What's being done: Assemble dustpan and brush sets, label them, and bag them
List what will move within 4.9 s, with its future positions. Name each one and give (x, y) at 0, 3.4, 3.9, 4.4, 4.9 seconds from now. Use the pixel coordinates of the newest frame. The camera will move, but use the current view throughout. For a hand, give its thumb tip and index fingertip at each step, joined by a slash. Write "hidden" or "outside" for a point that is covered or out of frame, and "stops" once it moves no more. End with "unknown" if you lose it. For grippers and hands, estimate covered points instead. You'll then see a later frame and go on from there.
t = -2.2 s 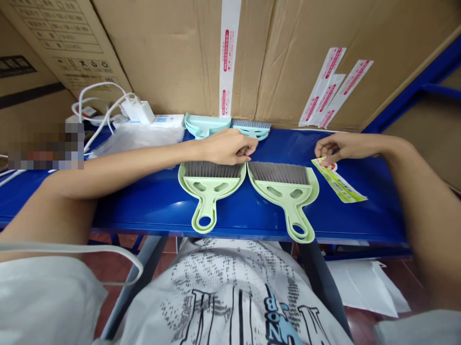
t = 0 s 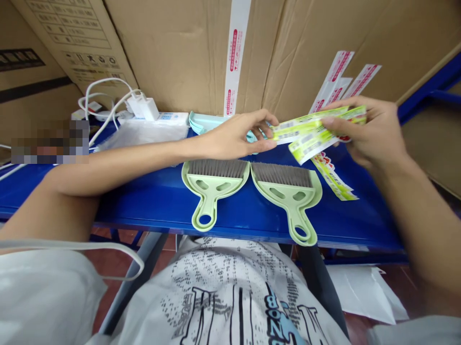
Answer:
yellow-green label strip: (310, 124) (219, 170) stops
yellow-green label strip: (326, 136) (285, 175) stops
left hand: (273, 145)/(282, 130) (224, 166)/(222, 157) unknown
right hand: (315, 122)/(320, 113) (302, 151)/(303, 153) (298, 151)/(298, 155) (304, 145)/(304, 146) (299, 155)/(294, 150)

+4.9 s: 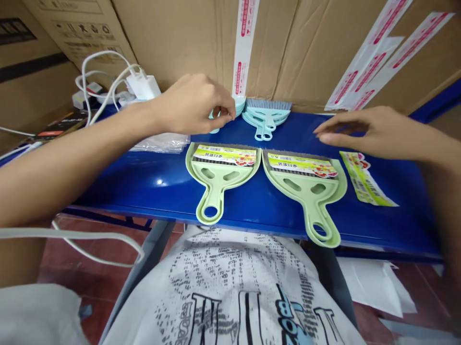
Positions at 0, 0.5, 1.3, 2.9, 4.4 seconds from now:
left hand: (229, 119)/(233, 120) (230, 126)/(235, 130) (192, 195)/(243, 142) (235, 120)/(238, 116) unknown
right hand: (323, 141)/(316, 135) (337, 204)/(301, 134) (337, 196)/(302, 136) (340, 204)/(297, 146) unknown

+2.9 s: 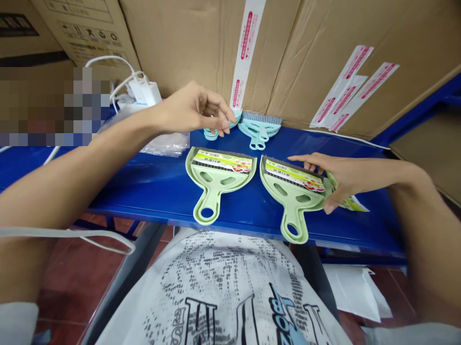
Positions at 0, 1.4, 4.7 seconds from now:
green dustpan and brush set: (293, 189) hidden (248, 200)
yellow-green label strip: (295, 175) hidden (278, 192)
clear plastic bag: hidden (149, 136) (234, 207)

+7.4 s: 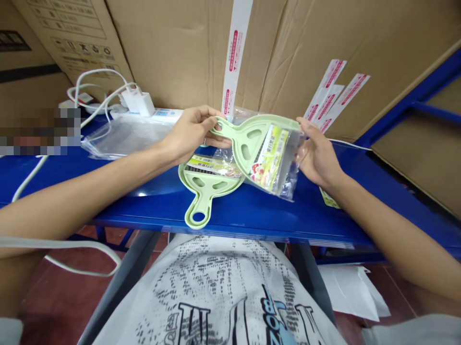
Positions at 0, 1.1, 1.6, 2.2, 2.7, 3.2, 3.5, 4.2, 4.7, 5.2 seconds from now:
green dustpan and brush set: (257, 149) (248, 137) (248, 134) (252, 138) (254, 139) (250, 137) (249, 135) (308, 126) (295, 140) (286, 141)
yellow-green label strip: (271, 156) (266, 141) (268, 139) (269, 147) (270, 146) (268, 143) (267, 141) (324, 126) (288, 133) hidden
clear plastic bag: (265, 155) (262, 142) (262, 140) (264, 145) (265, 145) (267, 143) (265, 141) (312, 126) (294, 138) (285, 139)
left hand: (223, 119)/(223, 119) (215, 114)/(212, 113) (214, 117)/(212, 113) (213, 119)/(216, 114) (213, 121)/(217, 116) (212, 119)/(213, 114) (213, 119)/(211, 114) (212, 117)/(206, 107) (212, 122)/(208, 108) (212, 121)/(207, 106)
right hand: (291, 122)/(294, 123) (284, 141)/(305, 111) (284, 135)/(290, 133) (282, 142)/(277, 131) (273, 151)/(273, 129) (287, 135)/(297, 108) (295, 123)/(286, 120) (319, 121)/(317, 110) (290, 129)/(283, 130) (293, 155)/(296, 150)

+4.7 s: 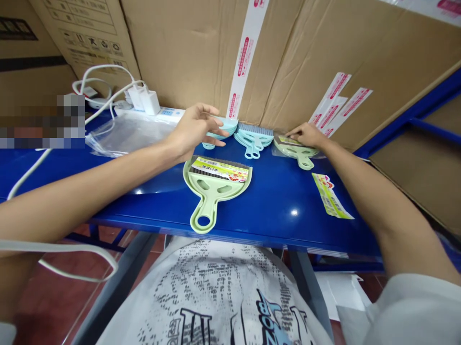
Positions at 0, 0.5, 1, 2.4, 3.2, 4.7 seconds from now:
green dustpan and brush set: (215, 183) (215, 183) (215, 183) (213, 186) (214, 185) (242, 207)
yellow-green label strip: (220, 170) (220, 170) (220, 170) (223, 171) (222, 169) (246, 186)
left hand: (220, 127)/(217, 113) (220, 126)/(217, 111) (217, 129)/(219, 115) (222, 172)/(227, 168) (184, 202)/(232, 153) (209, 225)/(254, 163)
right hand: (292, 137)/(285, 138) (295, 163)/(299, 158) (301, 170)/(295, 163) (251, 194)/(239, 169) (256, 180)/(247, 157) (278, 197)/(258, 182)

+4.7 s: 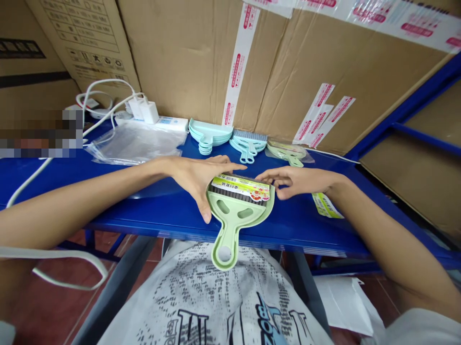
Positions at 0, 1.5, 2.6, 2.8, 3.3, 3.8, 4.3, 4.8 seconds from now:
green dustpan and brush set: (237, 208) (258, 236) (281, 170) (280, 169) (280, 168) (281, 168) (286, 160) (291, 157)
yellow-green label strip: (241, 188) (263, 211) (290, 160) (291, 159) (291, 159) (293, 158) (300, 152) (305, 148)
clear plastic bag: (138, 143) (138, 143) (150, 149) (150, 148) (148, 147) (145, 143) (201, 155) (213, 225)
left hand: (205, 226)/(248, 167) (220, 245)/(272, 170) (173, 152)/(151, 142) (172, 154)/(152, 142) (165, 155)/(148, 141) (181, 124)/(167, 105) (221, 123)/(221, 113) (207, 180)/(208, 178)
right hand: (270, 198)/(252, 185) (245, 193)/(245, 195) (277, 144)/(285, 158) (278, 142)/(286, 157) (279, 142)/(289, 157) (281, 140)/(290, 155) (291, 137)/(296, 151) (301, 133)/(305, 145)

